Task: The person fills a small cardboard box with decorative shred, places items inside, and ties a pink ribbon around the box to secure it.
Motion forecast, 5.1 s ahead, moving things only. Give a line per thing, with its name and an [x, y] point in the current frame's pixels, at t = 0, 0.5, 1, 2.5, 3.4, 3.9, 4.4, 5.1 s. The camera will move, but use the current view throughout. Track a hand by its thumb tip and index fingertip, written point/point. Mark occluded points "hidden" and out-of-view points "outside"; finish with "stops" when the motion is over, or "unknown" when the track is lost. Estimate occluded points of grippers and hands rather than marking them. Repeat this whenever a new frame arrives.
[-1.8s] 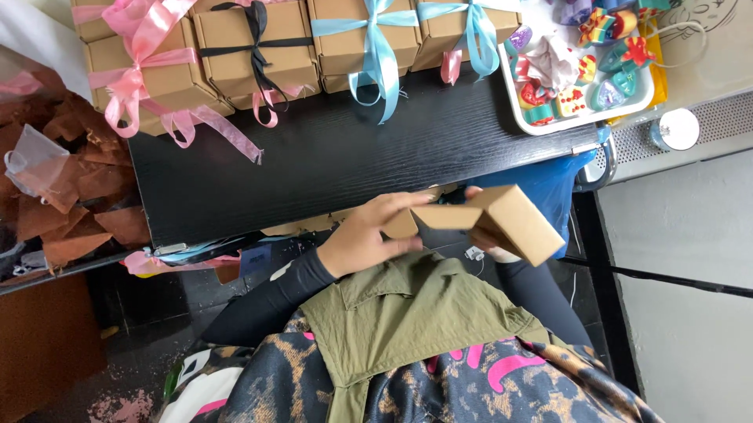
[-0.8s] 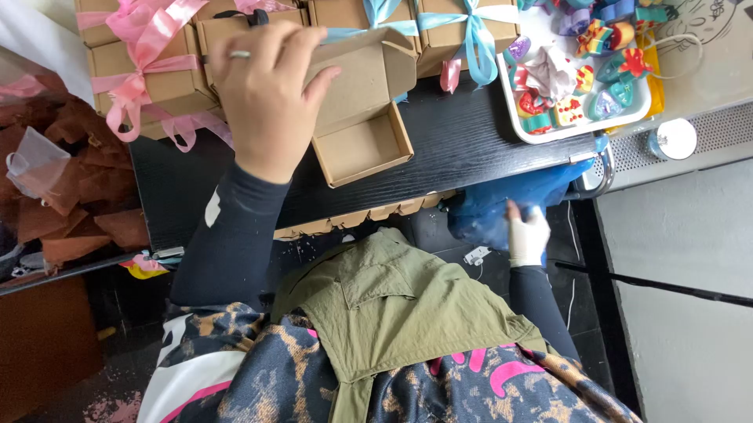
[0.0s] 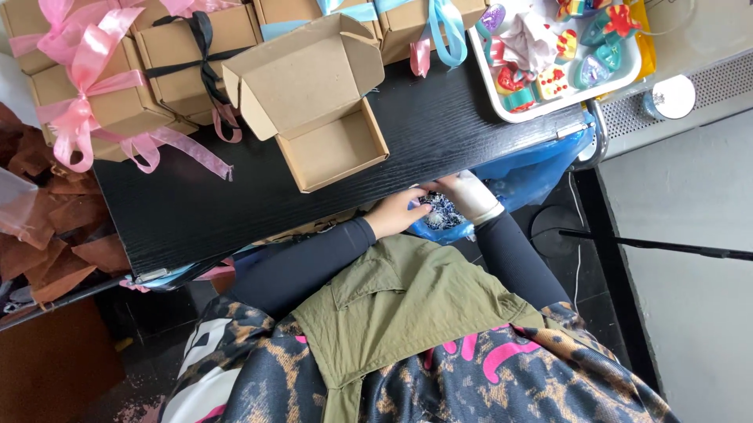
clump of black and white paper shred: [441, 210] [435, 201] [429, 192] [548, 181] [477, 218] [426, 195] [370, 171] [314, 164]
blue plastic bag: [506, 182] [500, 185] [501, 179] [483, 184] [512, 171] [496, 182] stops
left hand: [429, 212]/[427, 195] [421, 204]/[419, 185] [427, 211]/[421, 189] [416, 190]/[408, 201] [436, 213]/[440, 214] [363, 136]/[419, 124] [361, 165]/[374, 139] [315, 200]/[299, 186]
right hand: [433, 190]/[425, 180] [425, 208]/[420, 197] [428, 199]/[426, 189] [563, 154]/[555, 155] [477, 190]/[461, 171] [365, 267]/[359, 178] [383, 180]/[388, 99] [365, 198]/[363, 174]

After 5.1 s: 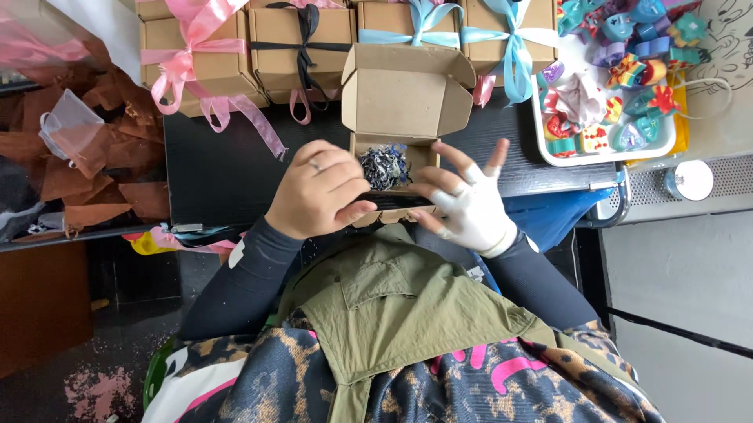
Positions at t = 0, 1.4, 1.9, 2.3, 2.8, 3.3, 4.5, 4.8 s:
clump of black and white paper shred: [384, 167] [398, 162] stops
left hand: [379, 201]/[362, 184] [401, 202]/[373, 181] [405, 199]/[371, 166] [405, 206]/[384, 167] [405, 213]/[381, 178] [401, 206]/[374, 180] [390, 197]/[376, 176] [382, 196]/[381, 186]
right hand: [411, 208]/[415, 186] [406, 211]/[427, 188] [398, 207]/[417, 178] [406, 204]/[416, 171] [406, 212]/[418, 173] [410, 206]/[430, 178] [402, 203]/[417, 160] [409, 201]/[414, 185]

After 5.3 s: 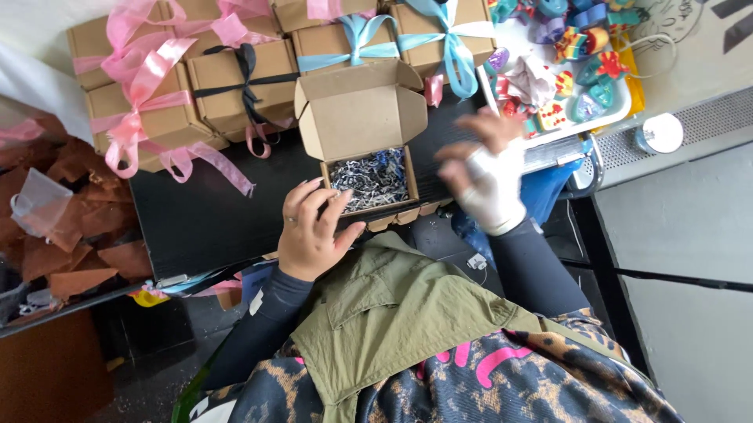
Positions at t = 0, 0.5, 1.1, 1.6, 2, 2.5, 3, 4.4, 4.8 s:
purple heart-shaped soap: [497, 59] [497, 59] [504, 51] [536, 37] [399, 210] [392, 226] [378, 232] [392, 229] [332, 217]
white wiping cloth: [529, 82] [530, 65] [523, 55] [557, 51] [431, 214] [414, 173] [384, 221] [412, 257] [448, 211]
left hand: [359, 219]/[348, 197] [365, 221]/[346, 190] [364, 218]/[346, 189] [353, 222]/[334, 193] [394, 233]/[386, 178] [377, 225]/[384, 178] [372, 241]/[339, 172] [386, 262]/[394, 211] [351, 233]/[334, 192]
right hand: [440, 170]/[449, 155] [520, 79]/[543, 76] [505, 62]/[529, 39] [527, 66]/[555, 45] [407, 232]/[409, 183] [423, 181]/[435, 155] [392, 216]/[392, 221] [400, 229]/[381, 224] [447, 199]/[442, 209]

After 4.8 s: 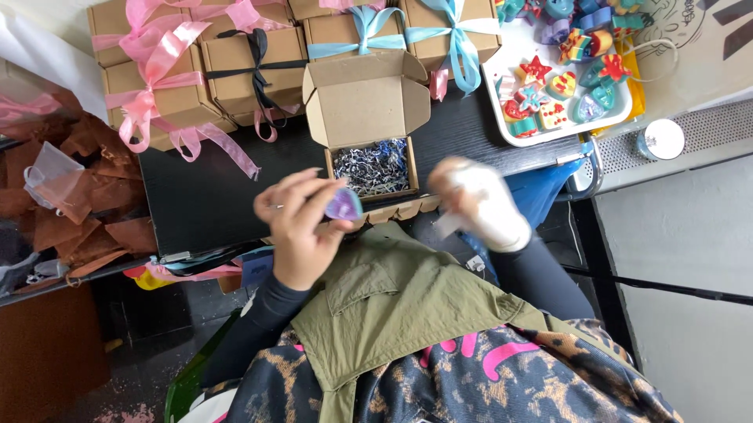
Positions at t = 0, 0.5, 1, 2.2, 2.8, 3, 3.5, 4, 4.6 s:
purple heart-shaped soap: [342, 206] [307, 189] [307, 187] [297, 189] stops
white wiping cloth: [456, 206] [558, 106] [548, 104] [477, 176] [438, 214] [446, 214] [439, 229] [466, 194] [430, 215]
pink and teal star-shaped soap: [531, 96] [531, 96] [533, 92] [409, 231] [398, 238] [403, 235] [399, 231] [401, 234] [383, 213]
left hand: [360, 222]/[344, 182] [314, 199]/[298, 177] [318, 198]/[301, 177] [393, 234]/[414, 194] [393, 259]/[394, 187] [399, 252]/[403, 205] [403, 248]/[387, 209] [409, 258]/[402, 206] [396, 244]/[382, 194]
right hand: [457, 194]/[450, 204] [537, 96]/[555, 93] [519, 103]/[549, 90] [475, 173]/[473, 152] [417, 219]/[424, 204] [423, 214]/[433, 201] [413, 229]/[423, 213] [470, 195]/[486, 161] [421, 213]/[419, 205]

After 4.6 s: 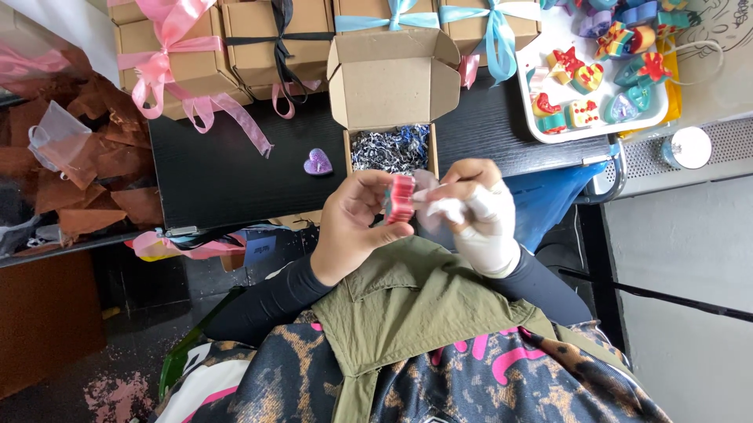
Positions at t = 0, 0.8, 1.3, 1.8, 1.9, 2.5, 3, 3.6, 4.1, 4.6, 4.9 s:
white wiping cloth: [447, 206] [453, 190] [419, 204] [570, 130] [605, 95] [615, 66] stops
pink and teal star-shaped soap: [399, 200] [418, 209] [403, 200] [347, 187] [342, 191] [287, 188] [313, 170] [319, 163] stops
white organza pouch: [58, 137] [58, 137] [58, 137] [58, 137] [58, 137] [58, 137] [58, 137] [99, 146] [113, 154] [75, 140] [56, 130]
left hand: [409, 232]/[398, 180] [422, 241]/[416, 188] [401, 227]/[409, 193] [305, 191]/[366, 184] [309, 203]/[351, 179] [273, 197]/[274, 146] [281, 180]/[297, 142] [132, 161]/[102, 136] [137, 149]/[76, 114] [83, 127]/[70, 119] [60, 127]/[54, 138]
right hand: [437, 203]/[435, 194] [442, 183]/[441, 169] [412, 238]/[402, 210] [578, 116]/[579, 115] [607, 73]/[617, 58] [470, 159]/[478, 140] [431, 186]/[452, 176] [445, 182]/[465, 168] stops

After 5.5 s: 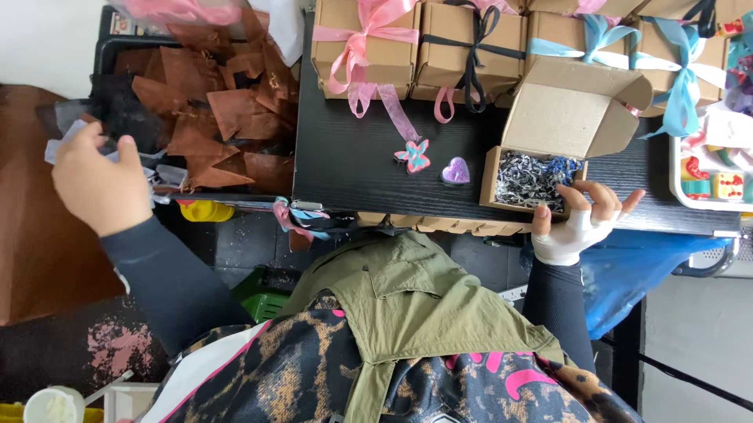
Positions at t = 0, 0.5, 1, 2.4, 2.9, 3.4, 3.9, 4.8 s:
pink and teal star-shaped soap: [413, 155] [413, 155] [413, 155] [413, 155] [406, 148] [404, 149] [484, 220] [503, 214]
white organza pouch: [68, 143] [124, 147] [178, 151] [472, 253] [420, 269] [405, 267] [454, 266] [552, 263]
black organza pouch: [127, 115] [137, 116] [136, 79] [483, 224] [424, 224] [406, 214] [466, 212] [530, 213]
left hand: [130, 150]/[102, 132] [171, 137]/[111, 101] [142, 101]/[136, 93] [458, 232]/[493, 216] [434, 256]/[423, 234] [413, 238]/[399, 223] [460, 231]/[472, 196] [528, 248]/[523, 209]
right hand: [541, 200]/[558, 192] [539, 199]/[559, 190] [541, 200]/[559, 191] [494, 254]/[519, 246] [418, 184]/[410, 139] [415, 165]/[418, 126] [496, 253]/[507, 197] [529, 280]/[551, 227]

